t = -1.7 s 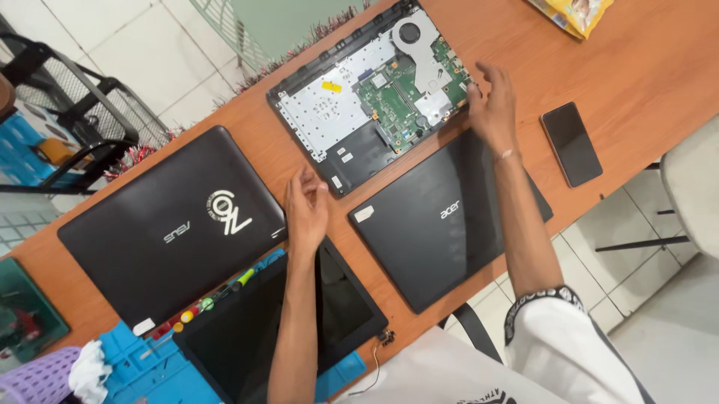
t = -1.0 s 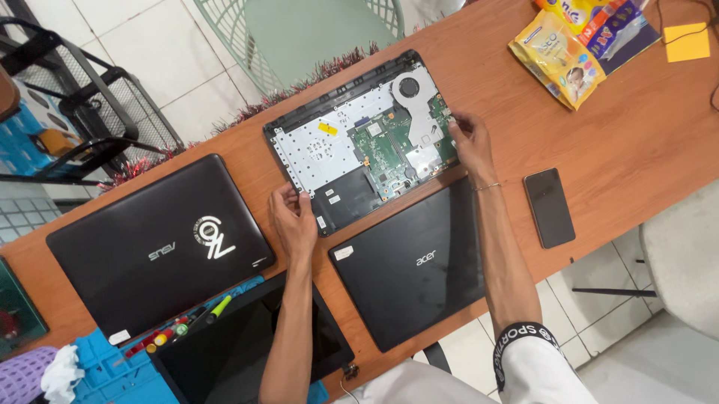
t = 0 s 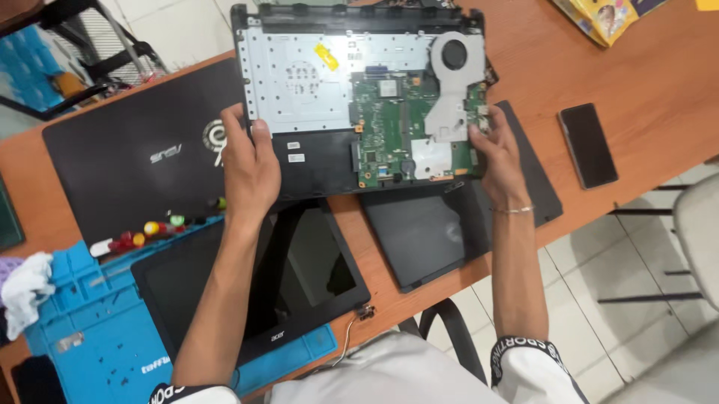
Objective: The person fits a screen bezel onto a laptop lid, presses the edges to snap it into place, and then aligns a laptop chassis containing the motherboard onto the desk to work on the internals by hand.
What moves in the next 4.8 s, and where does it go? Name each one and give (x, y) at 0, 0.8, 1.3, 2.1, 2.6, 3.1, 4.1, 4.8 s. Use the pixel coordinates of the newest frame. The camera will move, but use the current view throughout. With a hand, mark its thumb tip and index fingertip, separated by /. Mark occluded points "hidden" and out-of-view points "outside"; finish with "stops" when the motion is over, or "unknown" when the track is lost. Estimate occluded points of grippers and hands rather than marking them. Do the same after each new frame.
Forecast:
open laptop chassis with green motherboard: (362, 103) (299, 256) (327, 287) (257, 346) (205, 324) (249, 297) (243, 271) (255, 265)
left hand: (256, 122)/(251, 107) (202, 335)/(203, 317) (176, 325)/(169, 308) (148, 377)/(158, 353) (166, 403)/(160, 381) (75, 380)/(105, 347) (138, 335)/(144, 324) (155, 321)/(164, 314)
right hand: (472, 127)/(474, 107) (415, 248)/(402, 231) (421, 265)/(406, 241) (352, 278)/(322, 258) (331, 310)/(316, 280) (369, 234)/(349, 225) (358, 245)/(348, 226) (364, 247)/(355, 227)

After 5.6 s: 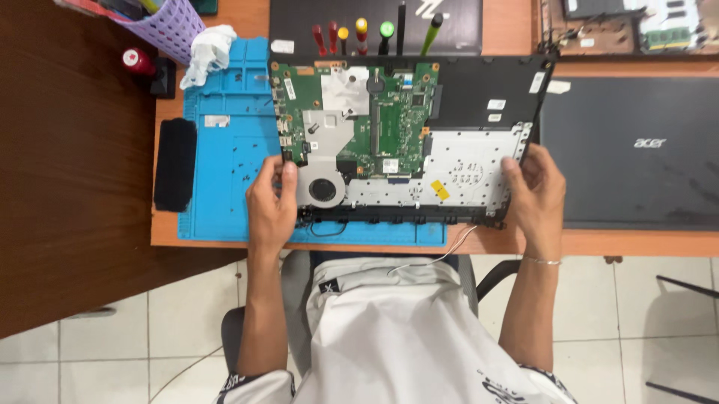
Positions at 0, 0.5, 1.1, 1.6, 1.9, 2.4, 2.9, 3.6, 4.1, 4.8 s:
open laptop chassis with green motherboard: (404, 144) (404, 147) (399, 156) (403, 162) (403, 163) (406, 155) (412, 143) stops
left hand: (291, 163)/(291, 164) (296, 165)/(294, 164) (300, 169)/(295, 161) (305, 174)/(293, 161) (306, 172)/(296, 158) (305, 179)/(298, 158) (315, 228)/(313, 205) (315, 222)/(313, 201) (313, 220)/(313, 204) (310, 207)/(304, 195)
right hand: (505, 161)/(511, 150) (501, 162)/(508, 152) (492, 171)/(511, 155) (496, 171)/(510, 151) (499, 174)/(512, 157) (497, 169)/(519, 142) (342, 218)/(327, 193) (331, 235)/(328, 212) (334, 232)/(327, 213) (337, 232)/(328, 215)

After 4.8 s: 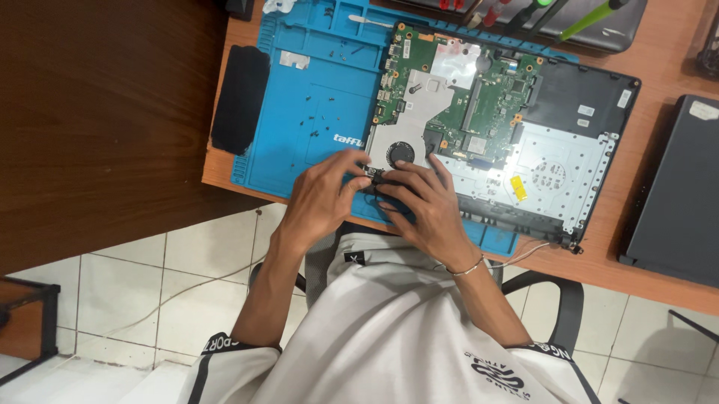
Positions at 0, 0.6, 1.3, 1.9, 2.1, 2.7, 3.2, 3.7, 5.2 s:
thin black display cable: (379, 219) (379, 219) (379, 219) (379, 219) (379, 219) (384, 212) (386, 221) (387, 220) (419, 218)
left hand: (365, 178)/(362, 163) (366, 178)/(361, 165) (366, 168)/(355, 169) (366, 163)/(354, 164) (367, 164)/(351, 165) (384, 188)/(381, 184) (376, 216)/(375, 210) (373, 217)/(372, 212) (556, 273)/(569, 254)
right hand: (384, 211)/(381, 191) (386, 207)/(380, 182) (389, 207)/(385, 187) (388, 208)/(384, 195) (393, 212)/(391, 197) (404, 230)/(402, 217) (397, 230)/(398, 219) (403, 231)/(410, 224) (569, 269)/(584, 250)

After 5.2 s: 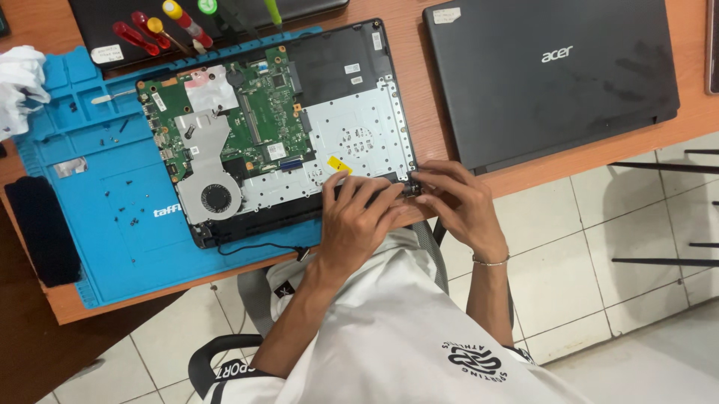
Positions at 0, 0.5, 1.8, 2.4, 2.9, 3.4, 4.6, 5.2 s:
left hand: (402, 210)/(397, 188) (409, 201)/(400, 176) (411, 197)/(402, 175) (410, 195)/(398, 175) (406, 192)/(397, 176) (403, 189)/(396, 175) (401, 184)/(398, 181) (395, 181)/(397, 176)
right hand: (419, 196)/(416, 173) (421, 197)/(414, 173) (420, 197)/(432, 142) (414, 166)/(414, 157) (411, 169)/(413, 162) (410, 166)/(412, 159) (410, 168)/(411, 162) (416, 164)/(412, 159)

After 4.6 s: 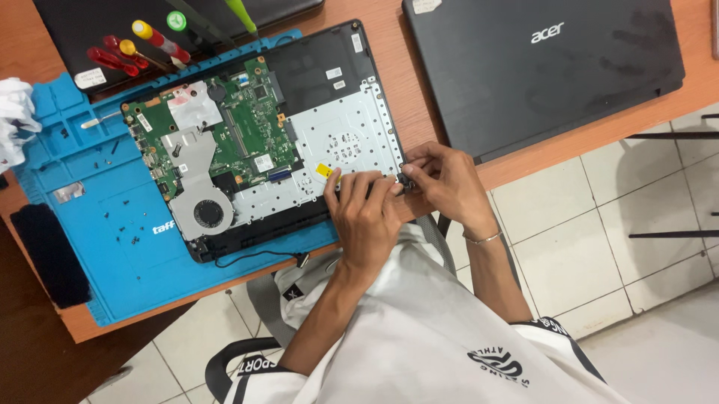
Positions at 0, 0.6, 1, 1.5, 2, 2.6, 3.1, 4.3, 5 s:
left hand: (397, 187)/(395, 184) (391, 185)/(392, 179) (383, 195)/(382, 183) (379, 195)/(383, 183) (373, 197)/(381, 182) (370, 192)/(379, 179) (370, 193)/(378, 182) (189, 213)/(182, 196) (172, 229)/(156, 214)
right hand: (407, 169)/(409, 162) (412, 166)/(409, 160) (398, 194)/(417, 172) (392, 191)/(412, 174) (392, 187)/(412, 171) (389, 182)/(410, 175) (407, 178)/(406, 175) (394, 164)/(402, 155) (389, 135)/(388, 116)

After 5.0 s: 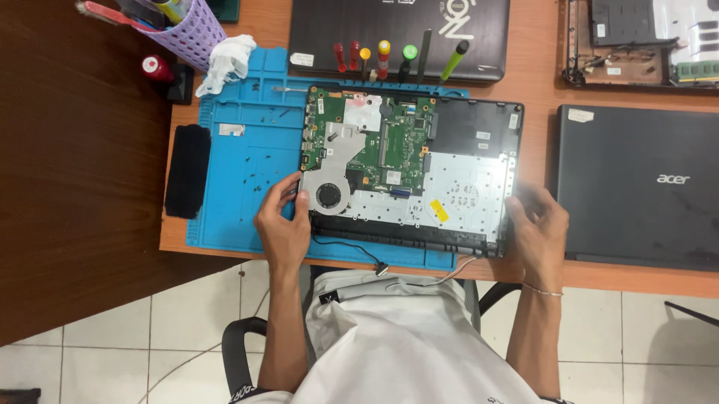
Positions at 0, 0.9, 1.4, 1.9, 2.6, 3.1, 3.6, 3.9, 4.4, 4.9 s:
open laptop chassis with green motherboard: (408, 171) (389, 174) stops
red toothbrush: (117, 18) (117, 18) (117, 18) (117, 18) (117, 18) (117, 18) (128, 46) (85, 36) (164, 141) (247, 245)
left hand: (303, 193)/(297, 175) (288, 203)/(284, 191) (290, 198)/(287, 187) (278, 186)/(279, 185) (253, 185)/(261, 204) (145, 110)/(129, 98) (113, 32)/(102, 43) (55, 21)/(42, 22) (141, 114)/(147, 106) (257, 231)/(259, 216)
right hand: (509, 199)/(513, 184) (492, 198)/(497, 186) (494, 195)/(500, 181) (503, 190)/(514, 171) (428, 162)/(431, 174) (317, 137)/(312, 115) (276, 117)/(273, 98) (289, 116)/(282, 100) (320, 157)/(320, 137) (328, 229)/(316, 209)

